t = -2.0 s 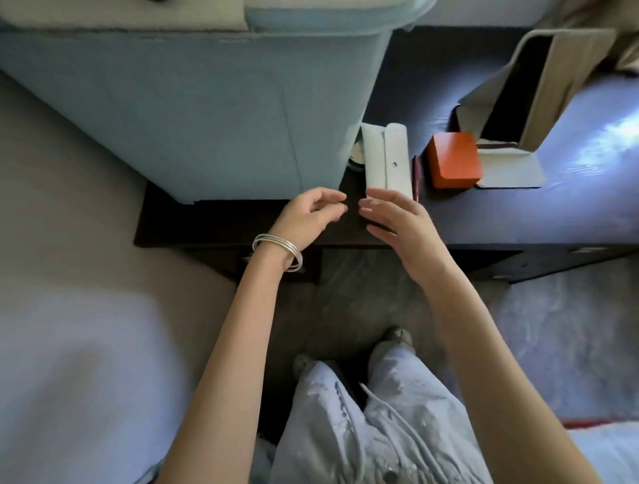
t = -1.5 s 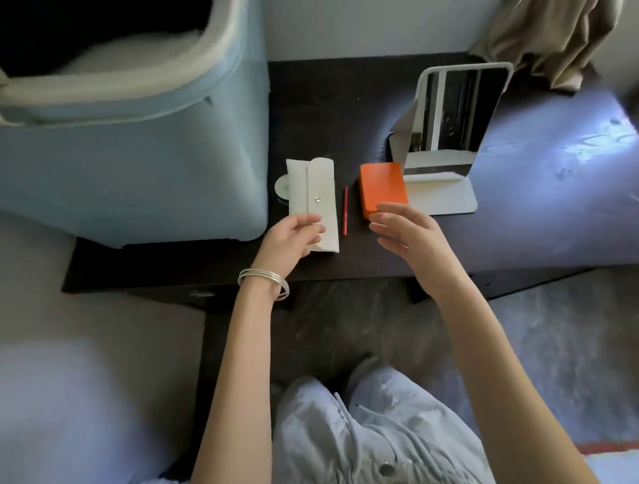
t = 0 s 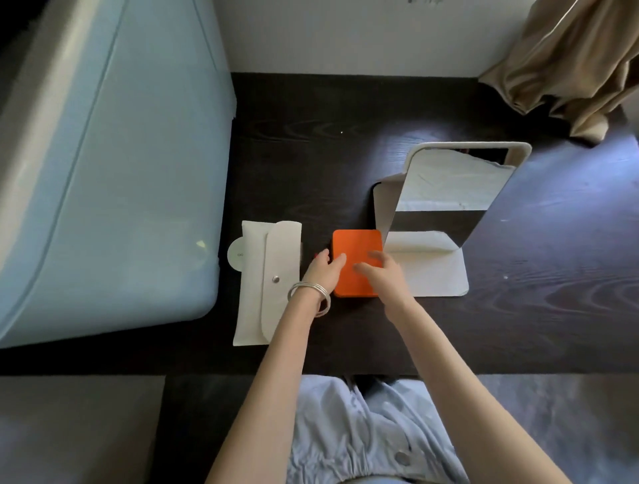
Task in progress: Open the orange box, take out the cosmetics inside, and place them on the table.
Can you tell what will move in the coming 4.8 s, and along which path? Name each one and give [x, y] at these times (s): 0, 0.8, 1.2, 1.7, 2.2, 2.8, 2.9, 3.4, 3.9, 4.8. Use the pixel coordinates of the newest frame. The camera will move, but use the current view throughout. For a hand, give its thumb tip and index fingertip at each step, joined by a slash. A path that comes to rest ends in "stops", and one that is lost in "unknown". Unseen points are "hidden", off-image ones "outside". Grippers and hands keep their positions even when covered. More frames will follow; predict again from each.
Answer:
orange box base: [356, 268] [332, 258] [332, 261] [333, 266] [322, 270] [325, 281] [324, 281] [331, 260] [340, 267] [341, 269]
orange box lid: [356, 261] [345, 254] [344, 258] [345, 264] [346, 266] [357, 267] [356, 267] [342, 298] [349, 300] [348, 285]
black cosmetic tube: hidden hidden hidden hidden hidden [326, 264] [326, 265] [329, 240] [341, 248] [325, 191]
gold lipstick cap: hidden hidden hidden hidden hidden [329, 252] [329, 253] [329, 229] [343, 240] [335, 198]
pale blue lipstick cap: hidden hidden hidden hidden hidden [331, 275] [332, 276] [336, 249] [343, 260] [337, 233]
rose-gold lipstick: hidden hidden hidden hidden hidden [314, 275] [316, 277] [315, 251] hidden hidden
left hand: [345, 251]/[329, 247] [344, 234]/[328, 243] [339, 240]/[333, 246] [339, 250]/[325, 241] [327, 252]/[332, 253] [319, 276]/[325, 261] [321, 275]/[326, 262] [327, 251]/[305, 217] [340, 263]/[334, 230] [326, 207]/[320, 191]
right hand: [353, 263]/[365, 249] [328, 258]/[350, 248] [332, 249]/[345, 246] [338, 261]/[341, 245] [336, 263]/[339, 247] [362, 258]/[356, 250] [357, 260]/[362, 248] [342, 254]/[347, 242] [346, 252]/[354, 237] [356, 252]/[363, 244]

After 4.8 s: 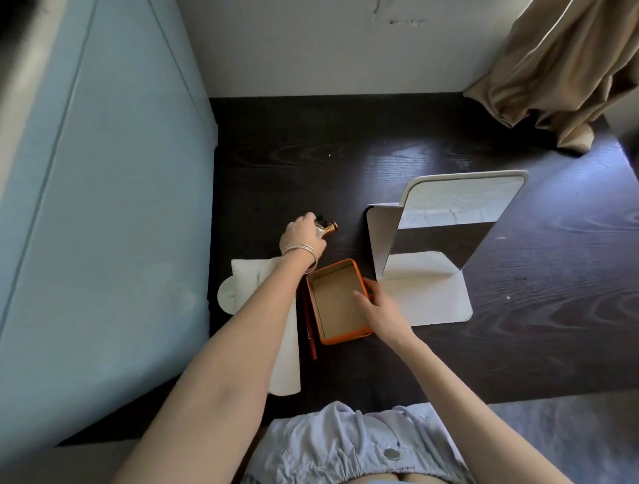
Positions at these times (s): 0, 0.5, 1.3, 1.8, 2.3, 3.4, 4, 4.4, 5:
orange box base: [338, 300] [344, 295] [321, 307] [328, 305] [322, 312] [325, 310] [336, 311] [378, 327] [511, 285]
orange box lid: [347, 319] [351, 314] [351, 305] [348, 277] [335, 284] [325, 306] [336, 307] [379, 324] [513, 277]
black cosmetic tube: [318, 223] [318, 238] [308, 239] stops
gold lipstick cap: [329, 229] [329, 244] [324, 251] stops
pale blue lipstick cap: [334, 270] [330, 255] [325, 259] stops
left hand: [319, 238]/[312, 221] [319, 244]/[313, 225] [308, 295]/[292, 277] [312, 282]/[296, 282] [319, 275]/[323, 289] [309, 271]/[304, 260] [318, 262]/[316, 276] [344, 275]/[350, 285] [444, 325]/[432, 300]
right hand: [354, 287]/[361, 276] [360, 283]/[364, 274] [364, 309]/[366, 306] [352, 289]/[352, 274] [319, 314]/[309, 308] [349, 274]/[340, 282] [359, 273]/[347, 289] [401, 292]/[389, 308] [543, 259]/[532, 273]

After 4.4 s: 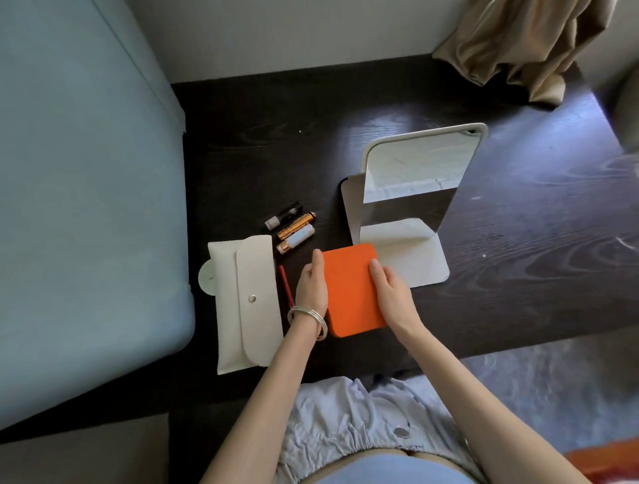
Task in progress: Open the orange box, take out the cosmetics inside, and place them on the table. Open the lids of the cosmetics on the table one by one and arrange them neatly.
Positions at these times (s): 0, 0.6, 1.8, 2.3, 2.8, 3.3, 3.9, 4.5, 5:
orange box base: [354, 292] [485, 242] [463, 197] stops
orange box lid: [354, 288] [486, 234] [464, 190] stops
pale blue lipstick cap: [300, 236] [300, 236] [300, 236] [300, 236] [306, 233] [318, 247] [347, 266] [342, 276] [346, 271]
rose-gold lipstick: [283, 247] [283, 247] [283, 247] [283, 247] hidden hidden hidden [379, 276] [376, 278]
left hand: [317, 245]/[327, 255] [422, 285]/[410, 263] [453, 277]/[432, 252] [374, 258]/[370, 251] [300, 237]/[288, 220] [316, 245]/[307, 236] [345, 258]/[362, 262] [379, 276]/[359, 273] [389, 278]/[368, 269]
right hand: [374, 257]/[366, 274] [514, 213]/[506, 228] [466, 226]/[468, 187] [412, 260]/[401, 252] [346, 267]/[339, 261] [352, 279]/[345, 274] [345, 276]/[350, 289] [374, 296]/[370, 291] [373, 301]/[375, 287]

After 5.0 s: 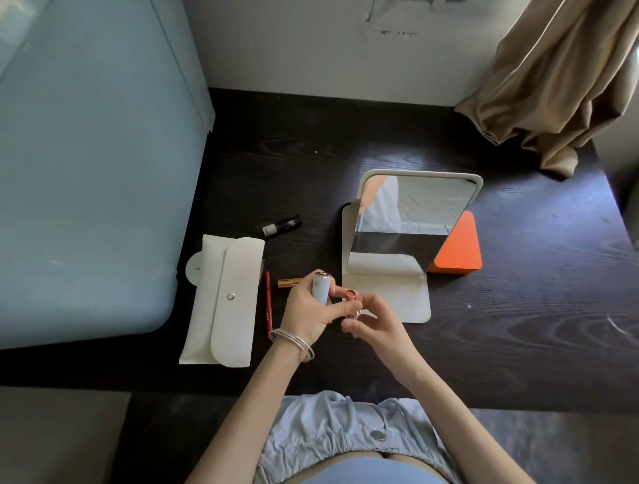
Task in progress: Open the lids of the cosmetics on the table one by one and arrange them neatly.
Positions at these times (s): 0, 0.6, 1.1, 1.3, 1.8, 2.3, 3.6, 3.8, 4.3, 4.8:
pale blue lipstick cap: [321, 287] [312, 285] [316, 286] [313, 285] [315, 285] [314, 283] [416, 330] [416, 329] [426, 319] [456, 311]
rose-gold lipstick: [352, 302] [344, 303] [348, 305] [346, 305] [348, 303] [346, 302] [454, 294] [445, 285] stops
left hand: [360, 302]/[341, 289] [352, 293]/[335, 285] [355, 296]/[336, 288] [352, 295]/[334, 288] [354, 294]/[333, 291] [352, 294]/[332, 290] [412, 337]/[419, 341] [416, 334]/[417, 332] [426, 320]/[418, 307] [463, 318]/[458, 304]
right hand: [342, 323]/[347, 310] [341, 324]/[345, 291] [338, 326]/[345, 290] [338, 326]/[344, 289] [338, 322]/[340, 292] [342, 318]/[338, 292] [447, 300]/[454, 290] [440, 292]/[444, 283] [437, 290]/[441, 280] [451, 334]/[450, 315]

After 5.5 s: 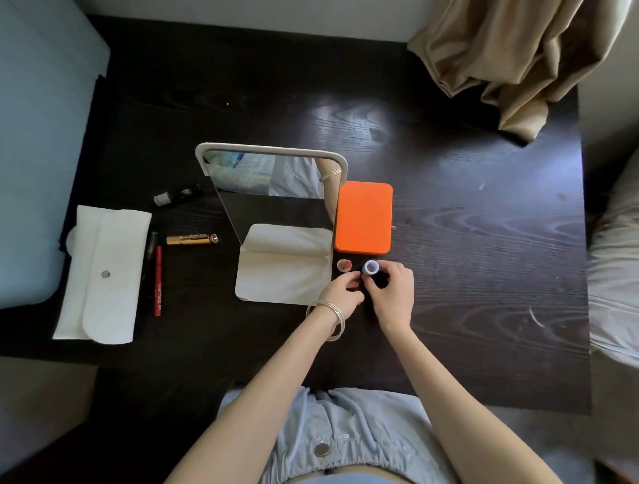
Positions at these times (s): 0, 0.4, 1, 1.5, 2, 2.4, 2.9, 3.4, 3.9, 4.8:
gold lipstick cap: [193, 239] [193, 239] [193, 239] [193, 239] [193, 239] [193, 239] [193, 239] [196, 238] [206, 271] [272, 312]
left hand: [359, 298]/[360, 272] [363, 296]/[365, 269] [361, 296]/[363, 271] [360, 293]/[362, 271] [359, 292]/[362, 271] [329, 301]/[335, 291] [198, 276]/[207, 260] [191, 245]/[192, 222] [201, 273]/[212, 276] [211, 293]/[211, 285]
right hand: [367, 275]/[371, 265] [367, 276]/[371, 266] [366, 279]/[371, 268] [365, 277]/[370, 266] [364, 279]/[372, 265] [343, 310]/[352, 306] [220, 287]/[226, 276] [194, 253]/[204, 238] [194, 251]/[200, 264] [266, 292]/[265, 290]

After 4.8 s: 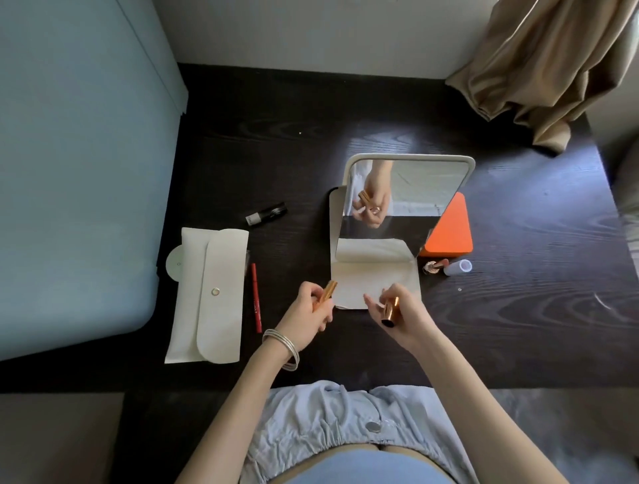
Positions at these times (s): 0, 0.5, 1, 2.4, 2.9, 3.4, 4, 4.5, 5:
gold lipstick cap: [390, 311] [346, 312] [354, 334] [375, 325] [465, 314] [457, 302] [454, 299] [473, 323] [480, 307]
gold lipstick with red tip: [326, 292] [319, 298] [324, 293] [356, 289] [451, 291] [444, 293] stops
left hand: [333, 298]/[329, 291] [334, 284]/[347, 284] [337, 282]/[319, 267] [372, 290]/[356, 270] [442, 305]/[445, 290] [436, 300]/[429, 288] [430, 296]/[423, 283] [444, 321]/[445, 315] [478, 324]/[467, 314]
right hand: [379, 294]/[382, 291] [318, 318]/[327, 309] [329, 304]/[318, 303] [345, 315]/[342, 303] [433, 309]/[439, 299] [437, 302]/[439, 292] [435, 298]/[434, 288] [466, 313]/[465, 301] [471, 315]/[467, 309]

